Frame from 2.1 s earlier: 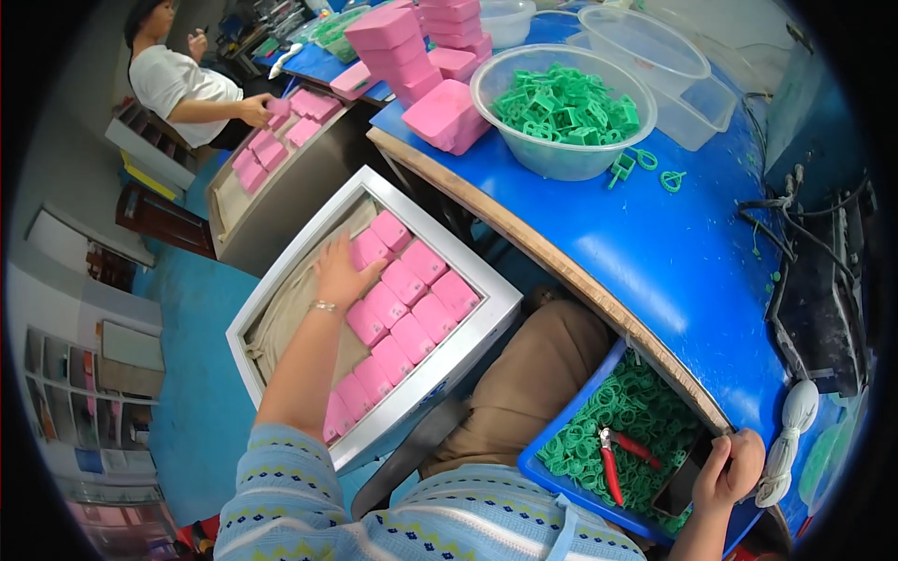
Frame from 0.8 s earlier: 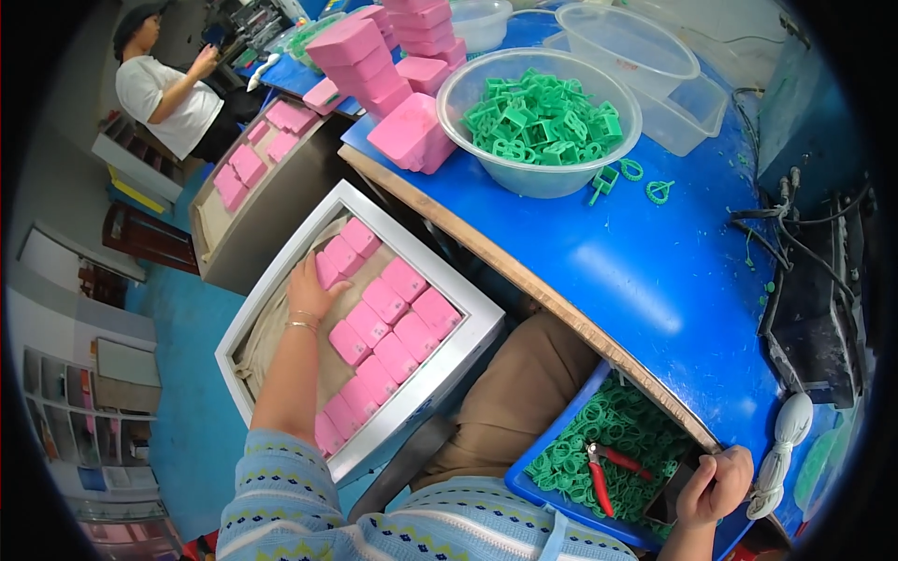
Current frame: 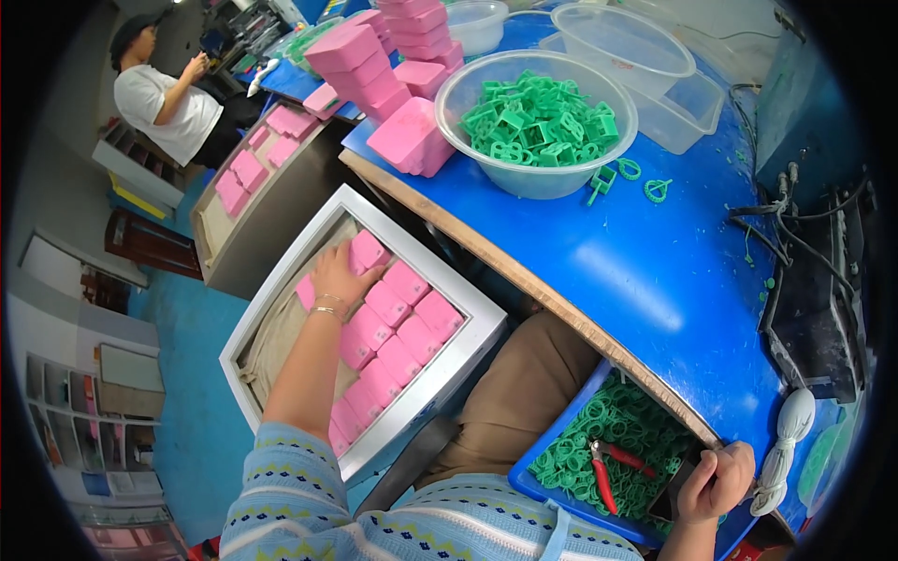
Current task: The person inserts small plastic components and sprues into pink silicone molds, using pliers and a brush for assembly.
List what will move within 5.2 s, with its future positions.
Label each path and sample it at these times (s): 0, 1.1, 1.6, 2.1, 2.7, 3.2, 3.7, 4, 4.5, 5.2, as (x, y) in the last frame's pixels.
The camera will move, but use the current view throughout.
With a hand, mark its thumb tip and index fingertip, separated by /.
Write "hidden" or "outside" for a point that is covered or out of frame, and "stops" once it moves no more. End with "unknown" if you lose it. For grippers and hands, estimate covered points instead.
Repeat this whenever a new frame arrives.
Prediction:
left hand: (381, 272)/(346, 240) (358, 301)/(323, 262) (362, 286)/(342, 250) (362, 281)/(350, 258) (386, 262)/(359, 228) (377, 265)/(352, 234) (411, 304)/(387, 262) (404, 301)/(381, 262) (383, 336)/(347, 301) (393, 320)/(365, 278)

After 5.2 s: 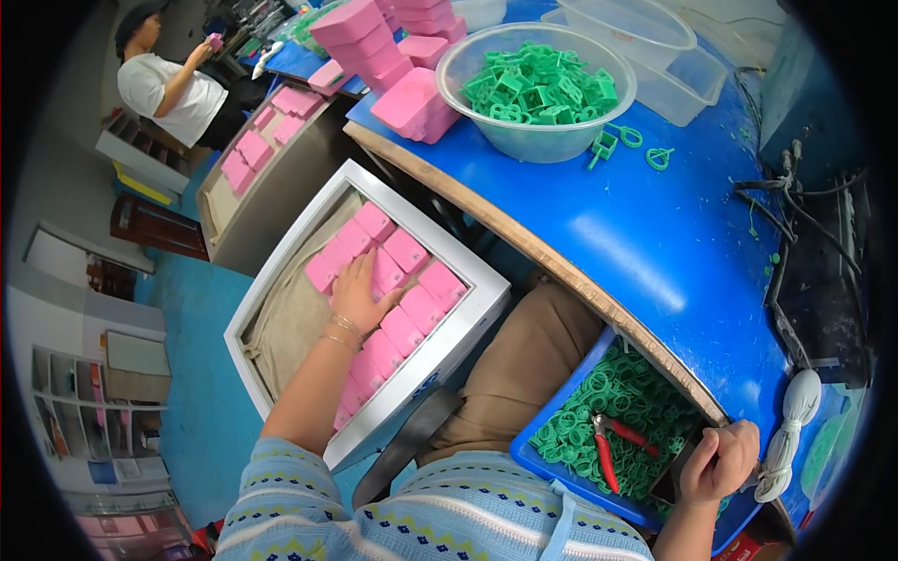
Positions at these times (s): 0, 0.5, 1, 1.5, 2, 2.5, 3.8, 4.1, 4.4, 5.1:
pink silicone mold with ring cavity: (442, 285) (442, 285) (442, 285) (442, 285) (443, 281) (626, 472) (680, 464) (654, 448) (669, 458) (688, 486)
pink mold insert with yellow knob: hidden hidden hidden hidden hidden hidden (750, 411) (745, 391) (739, 388) (746, 396)
left hand: (398, 293)/(371, 251) (416, 272)/(391, 231) (395, 294)/(369, 253) (392, 296)/(364, 258) (441, 299)/(427, 254) (605, 462)/(644, 445) (642, 434)/(637, 406) (608, 416)/(603, 391) (621, 425)/(631, 402) (642, 499)/(710, 440)
right hand: (711, 429)/(710, 438) (708, 430)/(710, 437) (703, 433)/(708, 437) (705, 429)/(708, 436) (702, 421)/(706, 433) (600, 512)/(640, 451) (766, 409)/(739, 436) (745, 388)/(756, 383) (723, 396)/(741, 386) (670, 495)/(692, 466)

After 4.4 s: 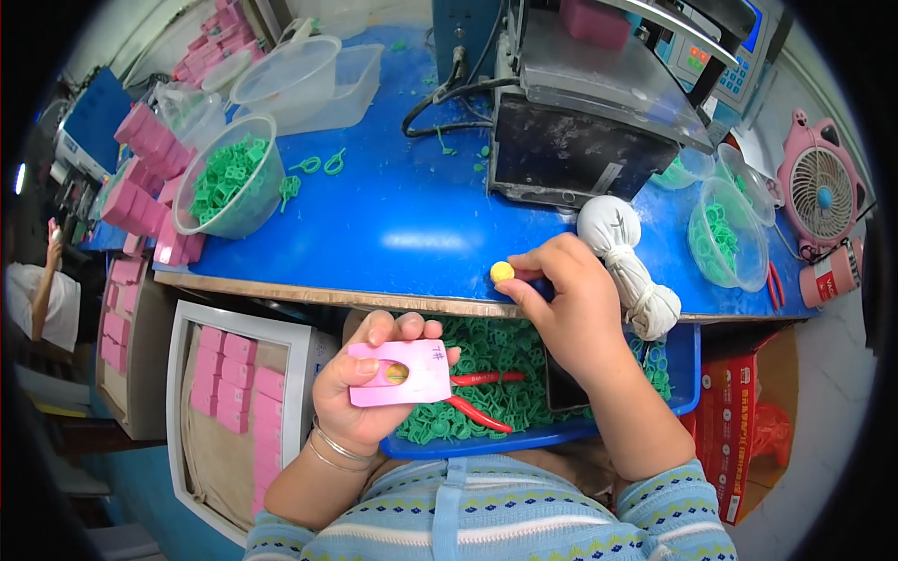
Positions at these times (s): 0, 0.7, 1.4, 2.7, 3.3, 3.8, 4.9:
pink silicone mold with ring cavity: (400, 373) (489, 384) (497, 376) (419, 391) (435, 406) (436, 394) (393, 434)
green molded ring: hidden hidden hidden (417, 380) (445, 400) (475, 432) (387, 384)
left hand: (372, 374)/(367, 351) (496, 423)/(496, 335) (495, 404)/(461, 307) (335, 311)/(441, 330) (378, 318)/(450, 312) (375, 341)/(433, 328) (390, 397)/(388, 382)
right hand: (507, 291)/(520, 270) (489, 405)/(512, 366) (513, 419)/(501, 368) (481, 433)/(497, 406) (495, 398)/(495, 380) (466, 437)/(455, 397) (472, 416)/(487, 400)

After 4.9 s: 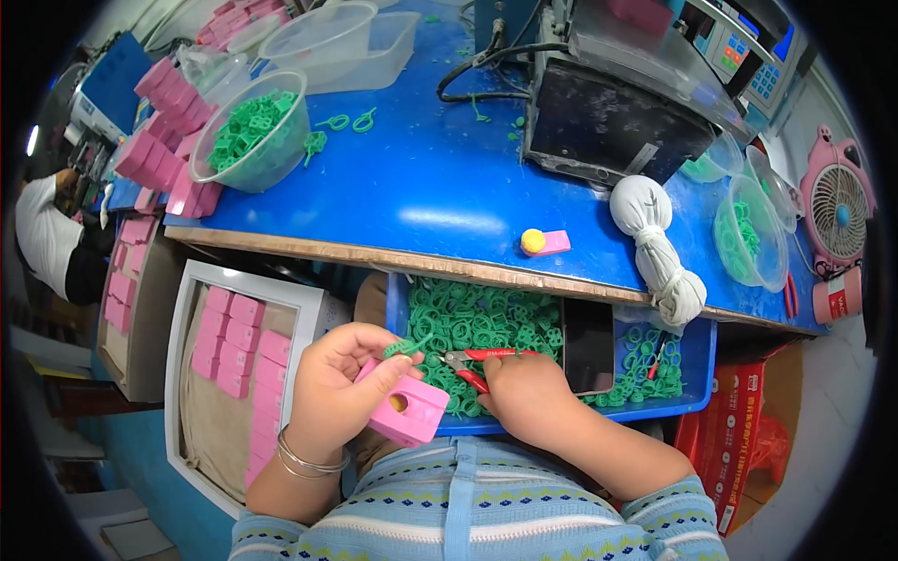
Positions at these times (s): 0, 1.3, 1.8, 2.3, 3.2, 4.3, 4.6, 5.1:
pink silicone mold with ring cavity: (404, 404) (433, 405) (447, 413) (444, 412) (463, 405) (472, 414) stops
green molded ring: (403, 349) (438, 368) (460, 385) (442, 376) (469, 368) (478, 383) stops
wooden-handled brush: hidden hidden hidden hidden (648, 220) (615, 413) (599, 430) (590, 434)
left hand: (405, 364)/(403, 348) (438, 380)/(434, 363) (463, 399)/(460, 370) (446, 385)/(457, 363) (471, 379)/(480, 357) (483, 399)/(494, 363) (483, 401)/(496, 366) unknown
right hand: (483, 394)/(500, 378) (474, 385)/(487, 349) (487, 393)/(492, 378) (679, 296)/(703, 279) (666, 240)/(674, 223) (546, 416)/(550, 390) (532, 420)/(545, 400) (525, 423)/(540, 405)

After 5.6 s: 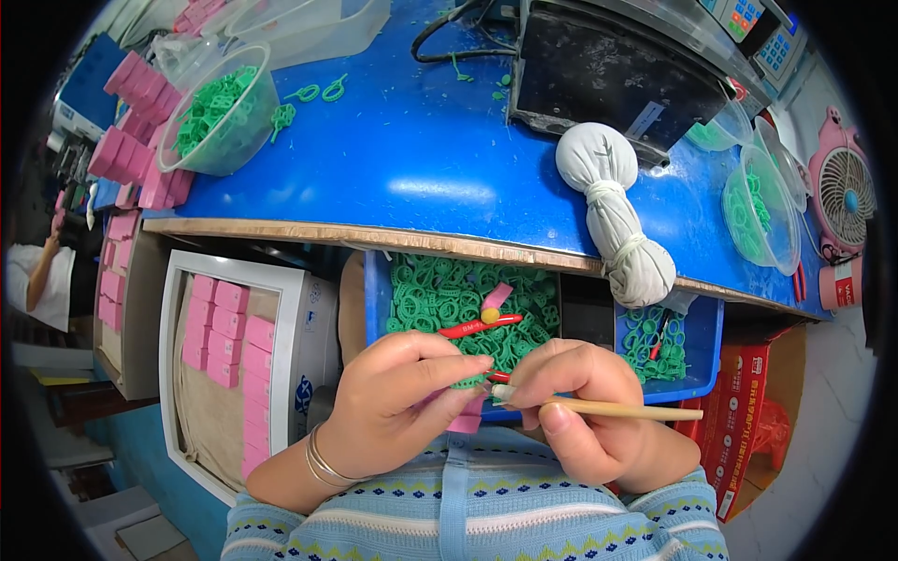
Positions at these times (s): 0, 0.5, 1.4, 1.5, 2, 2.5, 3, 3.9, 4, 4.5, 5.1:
wooden-handled brush: (598, 408) (609, 419) (590, 415) (587, 422) (600, 420) (595, 423) (591, 426) (588, 430) (588, 426) (592, 428) (583, 437)
right hand: (534, 411)/(527, 394) (547, 412)/(548, 394) (528, 413)/(530, 395) stops

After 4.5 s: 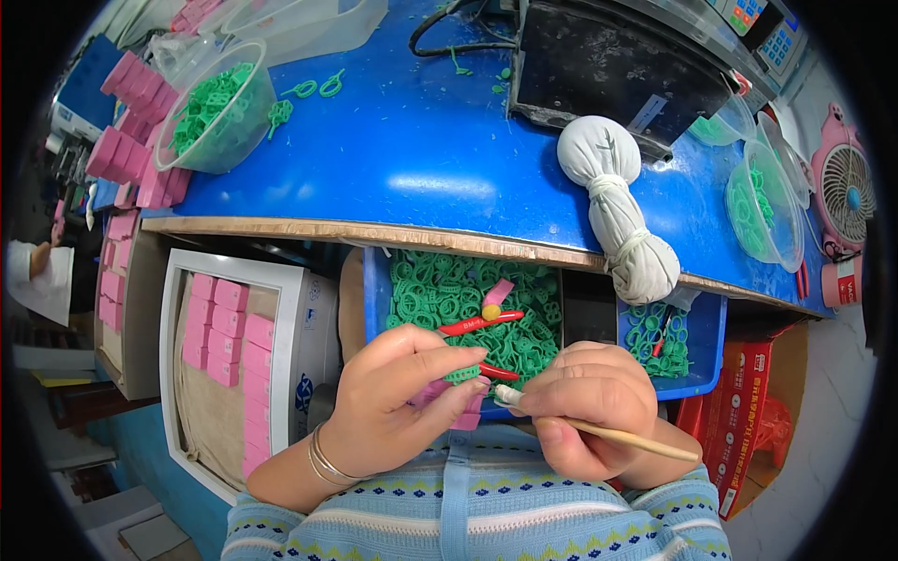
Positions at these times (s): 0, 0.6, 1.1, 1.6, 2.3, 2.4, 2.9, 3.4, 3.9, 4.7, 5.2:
pink silicone mold with ring cavity: (456, 403) (455, 403) (454, 403) (458, 410) (404, 351) (421, 352) (428, 354) (451, 360) (381, 358) (438, 371) (461, 376)
pink mold insert with yellow knob: (497, 299) (497, 299) (497, 299) (497, 299) (497, 299) (497, 299) (497, 299) (497, 299) (497, 299) (488, 334) (479, 368)
green molded ring: (463, 373) (466, 376) (462, 373) (462, 367) (801, 292) (828, 213) hidden hidden hidden hidden hidden
wooden-handled brush: (595, 428) (585, 436) (592, 434) (679, 216) stops
left hand: (473, 390)/(481, 350) (472, 392)/(484, 352) (468, 390)/(480, 352) (468, 395)/(472, 335) (346, 296)/(447, 309) (345, 307)/(458, 326) (420, 369)/(448, 331) (455, 402)/(469, 332) (344, 330)/(373, 290) (432, 359)/(438, 316) (439, 366)/(469, 330)
right hand: (524, 424)/(524, 400) (494, 427)/(514, 395) (539, 422)/(539, 403) (709, 250)/(721, 214) (815, 299)/(795, 293) (834, 238)/(817, 238) (759, 74)/(754, 89) (784, 76)/(779, 84) (485, 445)/(468, 410) (516, 342)/(503, 314) (520, 389)/(504, 354)

